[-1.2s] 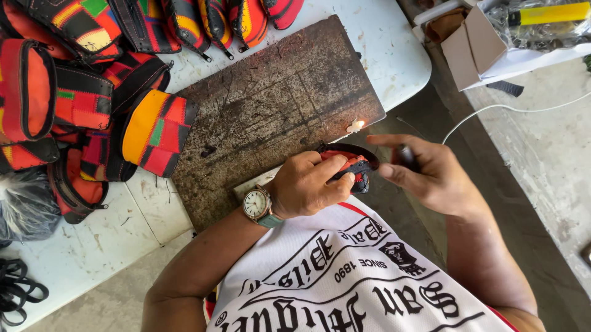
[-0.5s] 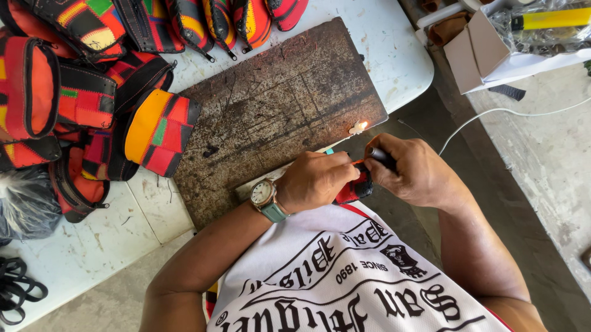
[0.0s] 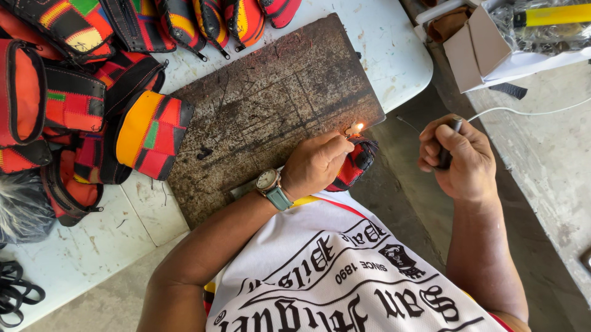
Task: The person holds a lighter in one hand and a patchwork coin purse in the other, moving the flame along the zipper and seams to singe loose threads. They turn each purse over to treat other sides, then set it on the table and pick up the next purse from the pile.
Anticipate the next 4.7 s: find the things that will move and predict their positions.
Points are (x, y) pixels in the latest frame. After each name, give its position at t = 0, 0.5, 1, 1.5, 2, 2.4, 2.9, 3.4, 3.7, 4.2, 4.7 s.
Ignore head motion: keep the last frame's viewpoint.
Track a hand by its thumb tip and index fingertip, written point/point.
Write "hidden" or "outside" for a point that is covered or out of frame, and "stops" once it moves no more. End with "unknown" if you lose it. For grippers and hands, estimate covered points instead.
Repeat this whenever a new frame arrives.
red patchwork coin purse: (355, 164) (354, 162) (353, 162) (350, 169) (308, 162) (247, 144) (268, 160) (263, 150) (264, 141) (253, 130) (240, 111)
slim black handheld tool: (449, 143) (440, 137) (438, 137) (398, 138) (359, 136) (367, 122) (308, 128) (300, 106) (301, 110) (303, 115) (310, 145)
left hand: (346, 149)/(348, 146) (345, 146)/(347, 142) (344, 143)/(345, 142) (347, 176)/(348, 169) (313, 175)/(307, 177) (263, 170)/(246, 174) (249, 162)/(238, 162) (234, 138)/(245, 124) (243, 147)/(239, 147) (251, 149)/(243, 114) (229, 123)/(213, 89)
right hand: (447, 127)/(430, 135) (450, 129)/(432, 128) (450, 129)/(433, 128) (391, 139)/(394, 132) (339, 148)/(348, 136) (327, 140)/(337, 119) (303, 151)/(290, 123) (282, 117)/(291, 124) (284, 88)/(263, 94) (285, 118)/(274, 121) (309, 124)/(303, 136)

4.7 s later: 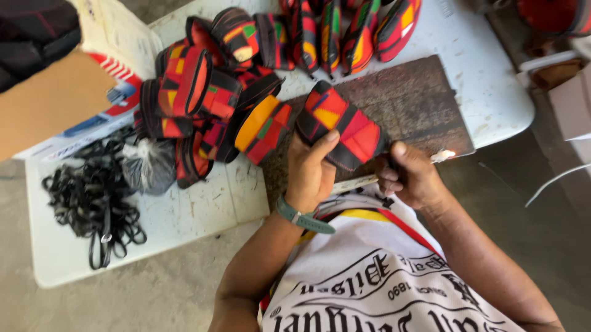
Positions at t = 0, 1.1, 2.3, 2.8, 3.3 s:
red patchwork coin purse: (342, 127) (390, 181) (406, 194) (406, 196) (429, 198)
slim black handheld tool: (395, 168) hidden (484, 197) (486, 200) (495, 197)
left hand: (334, 134)/(327, 106) (326, 209)/(333, 203) (391, 203)/(391, 169) (375, 187)/(388, 172) (420, 197)/(418, 170)
right hand: (399, 149)/(388, 160) (428, 189)/(415, 168) (532, 203)/(456, 174) (546, 191)/(459, 174) (451, 207)/(462, 179)

